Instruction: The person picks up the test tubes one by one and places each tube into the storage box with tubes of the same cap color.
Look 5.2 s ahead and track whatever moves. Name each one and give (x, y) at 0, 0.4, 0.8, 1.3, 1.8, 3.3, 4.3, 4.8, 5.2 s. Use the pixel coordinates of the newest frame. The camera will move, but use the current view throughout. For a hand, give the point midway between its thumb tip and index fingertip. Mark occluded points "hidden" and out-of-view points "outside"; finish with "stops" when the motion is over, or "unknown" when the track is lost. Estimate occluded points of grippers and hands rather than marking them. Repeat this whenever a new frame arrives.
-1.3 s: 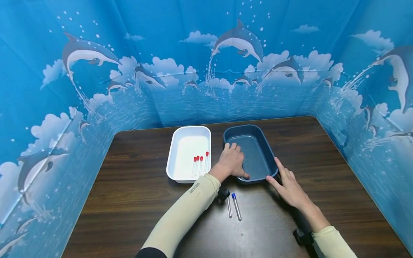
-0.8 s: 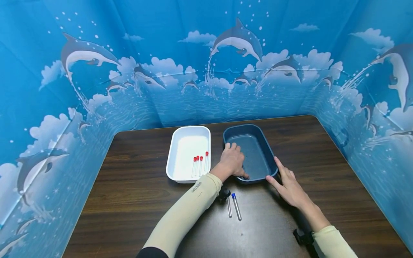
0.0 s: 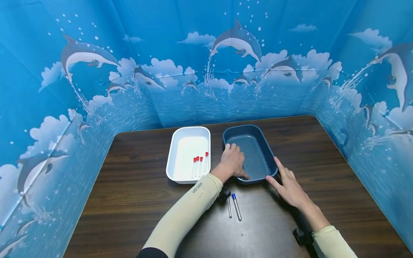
left hand: (240, 169) (241, 168) (242, 166) (241, 158) (224, 191) (226, 203) (224, 205) (224, 205) (227, 203)

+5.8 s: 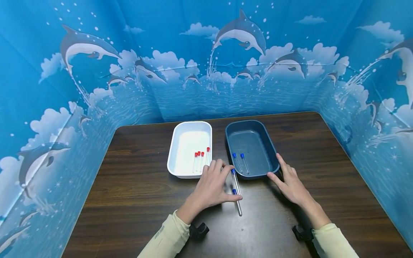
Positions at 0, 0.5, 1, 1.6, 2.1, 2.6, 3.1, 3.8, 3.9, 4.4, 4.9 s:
clear test tube with blue cap: (236, 182) (240, 171) (244, 164) (246, 160) (249, 160) (250, 161) (250, 163) (250, 163) (250, 162) (250, 162) hidden
left hand: (233, 183) (237, 171) (240, 164) (242, 161) (245, 162) (245, 162) (246, 164) (245, 165) (246, 165) (246, 164) (251, 155)

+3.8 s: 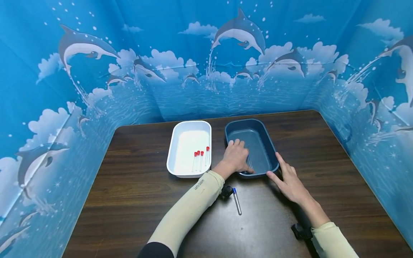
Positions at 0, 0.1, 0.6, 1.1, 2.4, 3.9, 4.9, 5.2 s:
clear test tube with blue cap: (237, 201) (237, 201) (237, 201) (237, 201) (237, 201) (229, 200) (238, 185) (242, 177)
left hand: (245, 164) (245, 164) (246, 164) (250, 154) (233, 197) (227, 201) (235, 185) (239, 177)

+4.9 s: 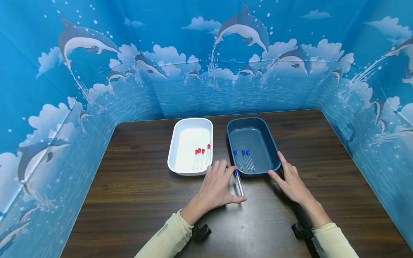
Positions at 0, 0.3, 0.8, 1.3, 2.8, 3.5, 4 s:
clear test tube with blue cap: (239, 183) (243, 176) (249, 161) (251, 156) (253, 159) stops
left hand: (237, 184) (241, 176) (245, 162) (247, 156) (250, 162) stops

